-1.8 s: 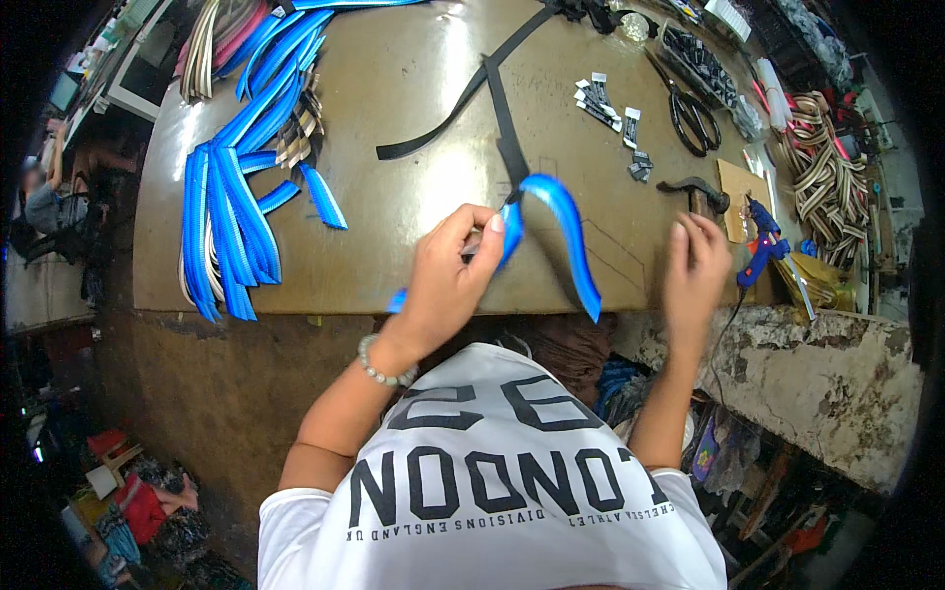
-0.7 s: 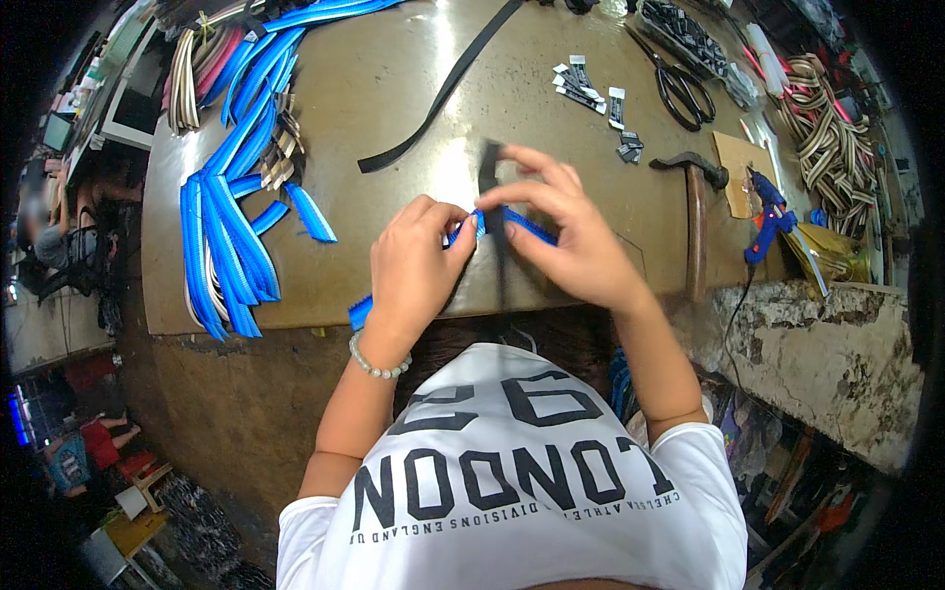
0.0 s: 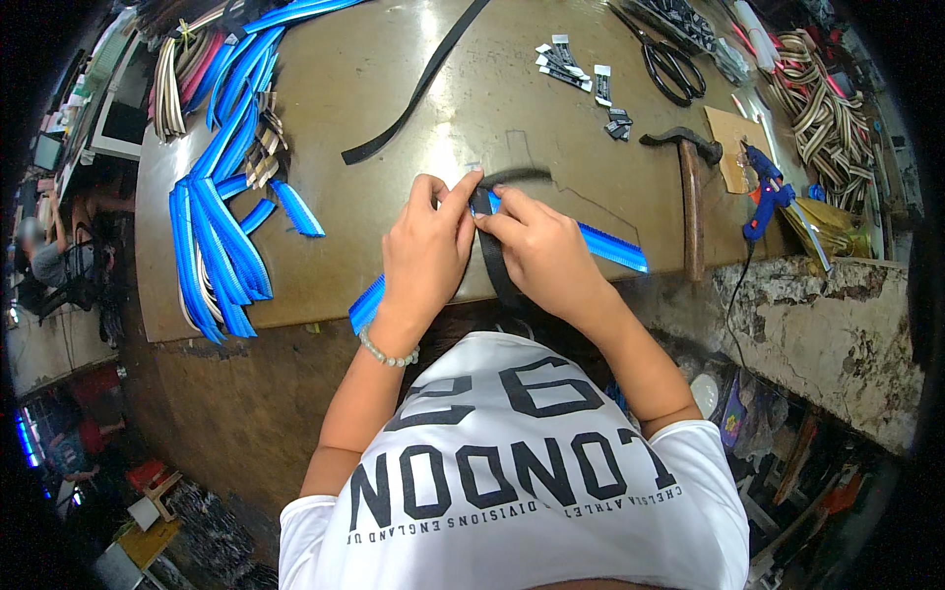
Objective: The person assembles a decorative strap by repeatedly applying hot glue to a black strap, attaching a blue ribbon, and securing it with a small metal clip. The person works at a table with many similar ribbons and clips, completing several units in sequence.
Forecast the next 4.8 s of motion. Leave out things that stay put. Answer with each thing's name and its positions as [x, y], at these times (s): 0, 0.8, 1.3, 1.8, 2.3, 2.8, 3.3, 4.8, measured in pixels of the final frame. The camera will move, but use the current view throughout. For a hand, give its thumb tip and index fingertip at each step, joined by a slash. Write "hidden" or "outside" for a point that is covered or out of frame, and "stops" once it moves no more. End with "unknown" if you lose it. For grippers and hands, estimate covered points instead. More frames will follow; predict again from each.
blue hot glue gun: [769, 187] [769, 187] [769, 187] [770, 183] [564, 162] [556, 189] [778, 174] [775, 191]
left hand: [466, 215]/[478, 175] [464, 208]/[473, 167] [464, 211]/[474, 188] [432, 204]/[438, 191] [458, 226]/[460, 210] [458, 225]/[459, 209] [408, 227]/[407, 173] [497, 248]/[500, 240]
right hand: [501, 236]/[493, 225] [507, 247]/[496, 241] [502, 306]/[493, 291] [769, 181]/[770, 186] [558, 186]/[579, 159] [552, 214]/[577, 187] [774, 160]/[763, 178] [517, 244]/[507, 220]

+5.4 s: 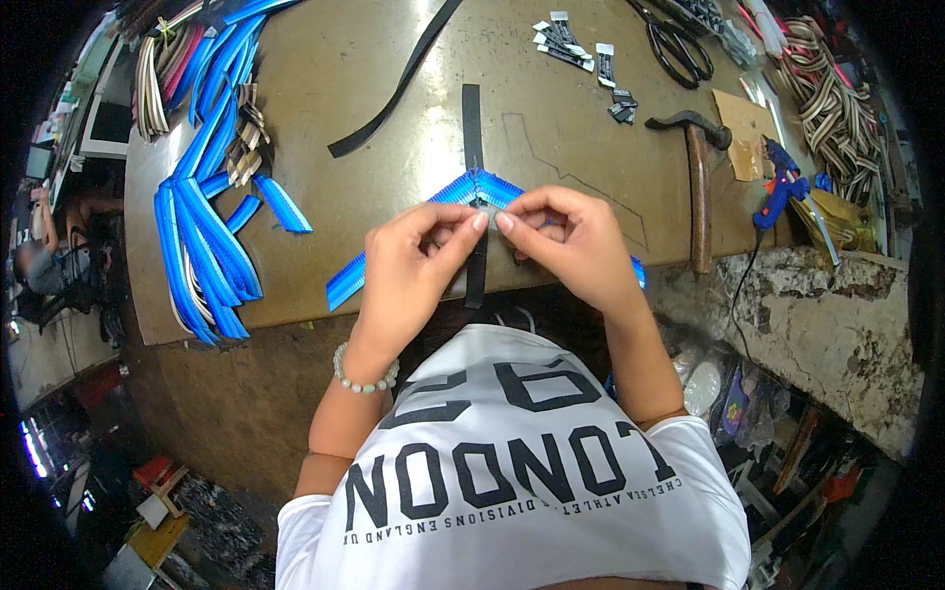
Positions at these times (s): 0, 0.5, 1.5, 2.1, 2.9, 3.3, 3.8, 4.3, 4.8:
blue V-shaped ribbon: [475, 183] [482, 185] [476, 183] [477, 194] [483, 190] [485, 189] [469, 187] [445, 197] [477, 182]
black strap: [477, 201] [477, 203] [478, 196] [474, 182] [473, 152] [474, 149] [466, 161] [463, 150] [472, 152]
wooden-handled hammer: [700, 183] [700, 183] [700, 183] [700, 183] [700, 183] [700, 183] [720, 138] [513, 215] [685, 172]
small black-and-white label: [490, 218] [480, 187] [476, 180] [489, 189] [494, 188] [497, 187] [496, 189] [496, 185] [496, 180]
left hand: [477, 225]/[467, 218] [470, 181]/[445, 177] [463, 200]/[449, 188] [468, 201]/[457, 178] [483, 204]/[481, 166] [485, 205]/[483, 166] [439, 216]/[442, 185] [413, 214]/[421, 184] [511, 207]/[463, 188]
right hand: [501, 224]/[506, 220] [490, 194]/[508, 202] [491, 199]/[508, 200] [489, 140]/[474, 135] [532, 228]/[497, 188] [542, 236]/[509, 195] [726, 151]/[704, 163] [516, 227]/[534, 223] [678, 171]/[680, 177]

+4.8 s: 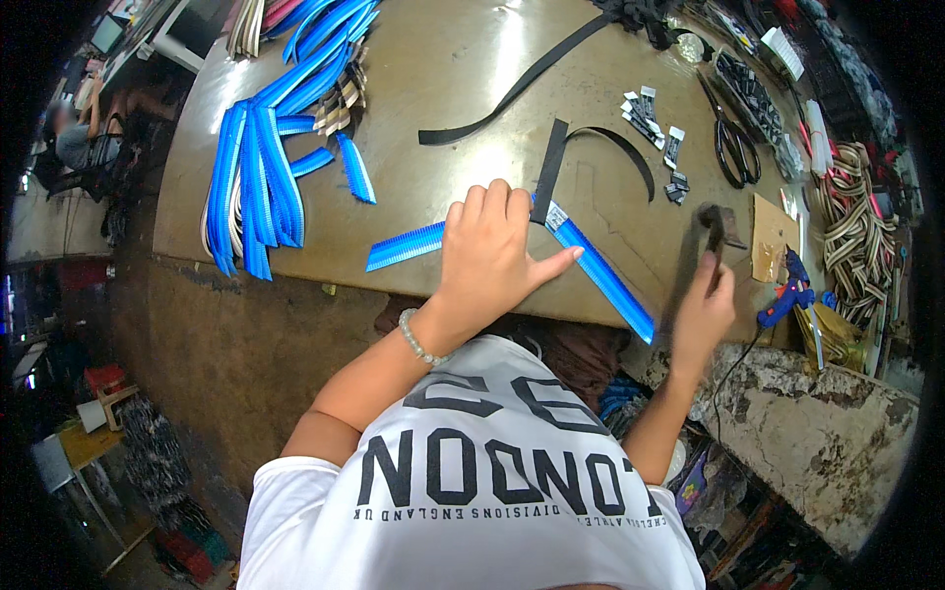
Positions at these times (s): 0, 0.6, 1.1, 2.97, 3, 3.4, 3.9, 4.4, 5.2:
blue V-shaped ribbon: [543, 212] [540, 222] [579, 22] hidden hidden hidden hidden hidden hidden
black strap: [546, 186] [545, 196] [593, 3] hidden hidden hidden hidden hidden hidden
black strap: [520, 87] [520, 87] [520, 87] [541, 156] [539, 161] [533, 160] [535, 174] [534, 173] [534, 164]
blue hot glue gun: [793, 289] [793, 289] [793, 289] [793, 289] [793, 289] [793, 289] [806, 253] [620, 183] [670, 175]
small black-and-white label: [555, 217] [555, 227] [599, 44] hidden hidden hidden hidden hidden hidden
left hand: [560, 244]/[525, 213] [509, 235]/[504, 213] [520, 19]/[515, 8] [517, 285]/[495, 276] [516, 282]/[495, 268] [505, 277]/[520, 225] [502, 277]/[522, 227] [506, 278]/[520, 228] [511, 280]/[523, 224]
right hand: [706, 256]/[705, 262] [703, 258]/[697, 269] [712, 259]/[697, 278] [547, 51]/[560, 44] [546, 48]/[560, 41] [791, 329]/[773, 341] [791, 249]/[797, 248] [614, 206]/[632, 183] [668, 211]/[681, 165]

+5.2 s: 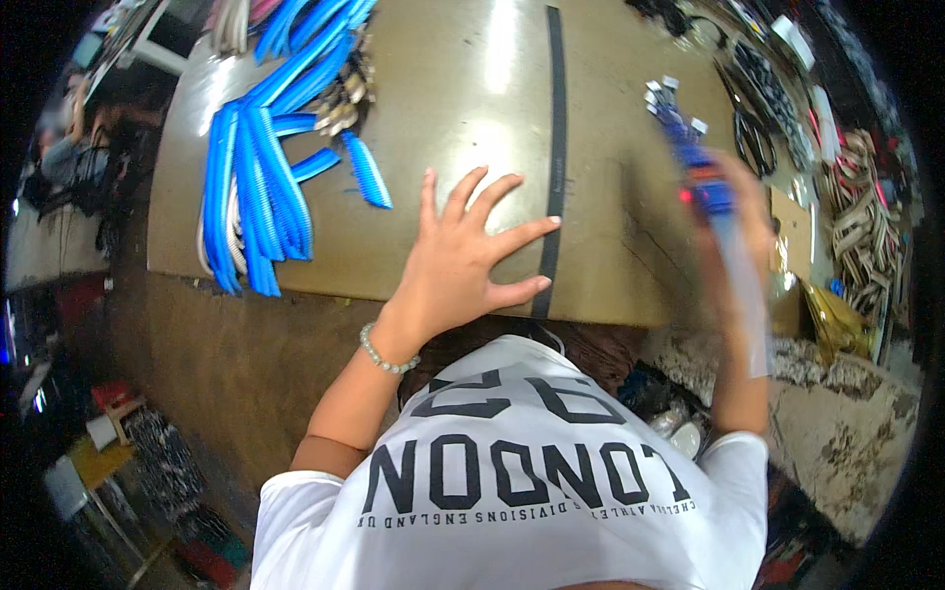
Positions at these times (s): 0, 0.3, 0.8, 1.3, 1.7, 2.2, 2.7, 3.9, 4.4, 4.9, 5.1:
blue V-shaped ribbon: hidden hidden [240, 110] [757, 163] [556, 174] stops
blue hot glue gun: [700, 174] [806, 272] [808, 281] [808, 281] [808, 281] [808, 281] [808, 281] [642, 198] [810, 285] [810, 294] [810, 294]
left hand: [538, 283]/[549, 224] [356, 144]/[350, 136] [252, 110]/[236, 123] [609, 137]/[631, 85] [548, 175]/[534, 164] [540, 180]/[524, 168] [540, 187]/[556, 171] [539, 177]/[545, 136] [523, 181]/[544, 143] stops
right hand: [695, 209]/[710, 164] [809, 270]/[802, 279] [786, 291]/[779, 294] [788, 260]/[810, 175] [568, 176]/[573, 161] [570, 182]/[572, 168] [730, 239]/[733, 231] [624, 216]/[647, 188] [810, 278]/[800, 291] [697, 169]/[697, 154] [706, 182]/[706, 169]

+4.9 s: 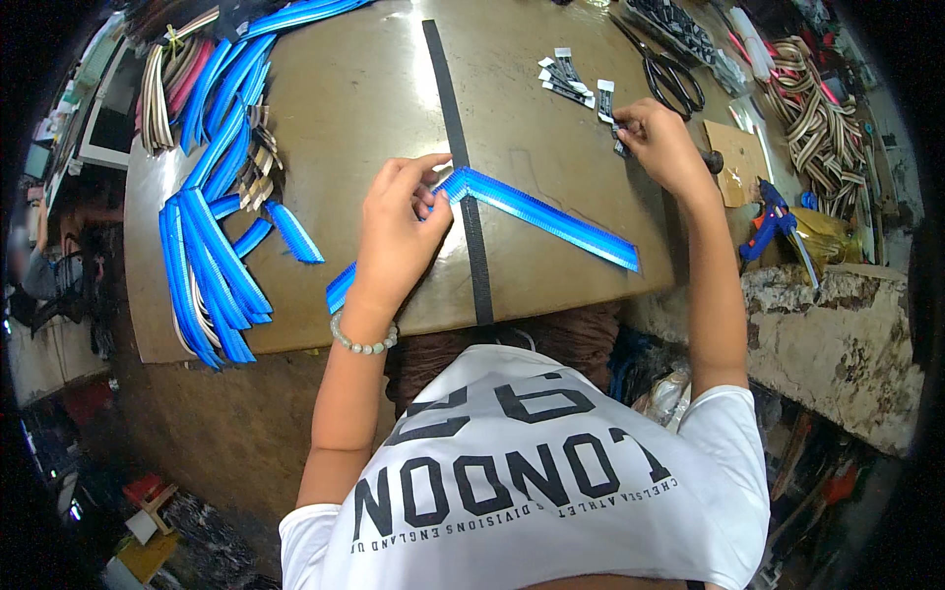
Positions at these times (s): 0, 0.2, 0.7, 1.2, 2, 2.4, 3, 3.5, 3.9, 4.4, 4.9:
black strap: [459, 159] [459, 159] [474, 199] [474, 202] [474, 202] [477, 209] [479, 207] [473, 201] [470, 202] [545, 188] [509, 186]
blue V-shaped ribbon: [462, 181] [464, 181] [478, 224] [479, 223] [472, 224] [482, 229] [485, 233] [476, 225] [473, 232] [500, 213] [513, 235]
wooden-handled hammer: [713, 162] [713, 162] [713, 162] [713, 162] [713, 162] [713, 162] [697, 205] [561, 248] [708, 198] [706, 219] [706, 219]
small folded black tag: [620, 127] [625, 135] [492, 237] [486, 228] [491, 225] [493, 224] [488, 232] [482, 228] [480, 235] hidden hidden
left hand: [440, 196]/[447, 158] [438, 198]/[450, 158] [455, 240]/[462, 203] [476, 326]/[500, 288] [473, 235]/[455, 212] [485, 237]/[464, 227] [460, 236]/[465, 199] [418, 237]/[427, 197] [459, 253]/[450, 227] [489, 241]/[509, 254] [492, 236]/[483, 231]
right hand: [620, 128]/[616, 114] [631, 139]/[628, 126] [504, 236]/[502, 220] [493, 227]/[494, 213] [504, 227]/[487, 210] [475, 181]/[473, 171] [693, 197]/[707, 192] [525, 261]/[554, 252] [697, 201]/[716, 201] [517, 222]/[504, 232] [497, 234]/[489, 223]

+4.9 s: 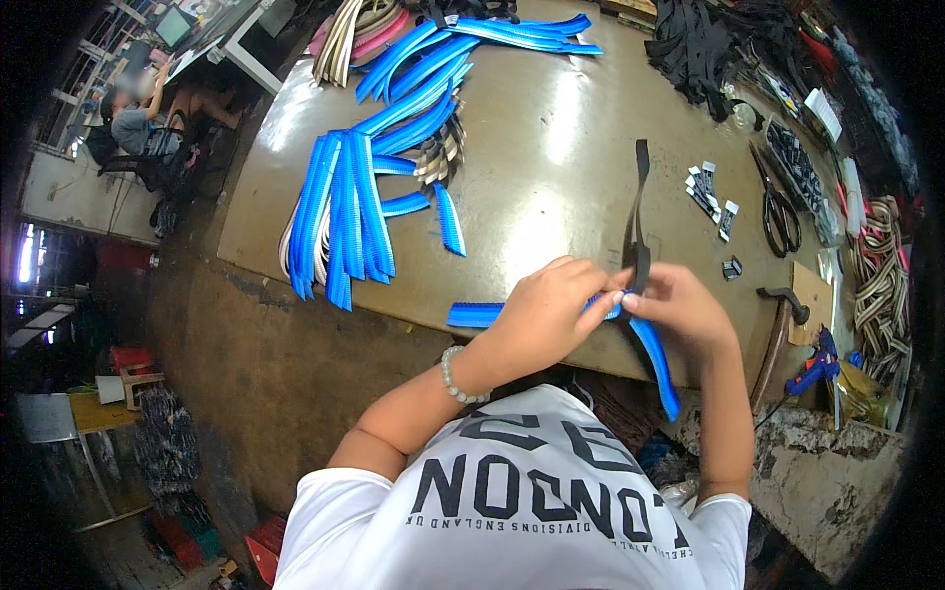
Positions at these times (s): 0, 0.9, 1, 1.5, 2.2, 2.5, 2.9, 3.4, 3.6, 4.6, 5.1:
black strap: [639, 263] [608, 289] [608, 289] [602, 303] [601, 295] [604, 291] [604, 291] [604, 291] [604, 292] [628, 288] [628, 288]
blue V-shaped ribbon: [628, 302] [613, 274] [614, 274] [612, 274] [603, 273] [608, 270] [607, 271] [607, 270] [606, 269] [626, 271] [626, 271]
blue hot glue gun: [820, 361] [820, 361] [820, 361] [820, 361] [845, 335] [685, 286] [672, 273] [732, 306] [823, 367] [808, 380] [808, 380]
small black-and-white label: [727, 220] [727, 220] [727, 220] [727, 220] [727, 220] [727, 220] [727, 220] [727, 220] [727, 220] [678, 282] [633, 317]
left hand: [616, 297]/[608, 289] [599, 278]/[608, 260] [599, 281]/[613, 265] [598, 281]/[611, 268] [577, 292]/[585, 278] [580, 284]/[590, 273] [582, 283]/[590, 273] [577, 283]/[587, 272] [577, 284]/[587, 270] [601, 305]/[631, 284] [608, 328]/[629, 304]
right hand: [615, 297]/[608, 286] [620, 306]/[612, 277] [620, 311]/[609, 284] [611, 355]/[593, 341] [841, 331]/[834, 334] [686, 301]/[700, 282] [667, 286]/[684, 268] [738, 321]/[737, 312] [826, 357]/[817, 372] [708, 287]/[705, 270] [659, 321]/[649, 301]

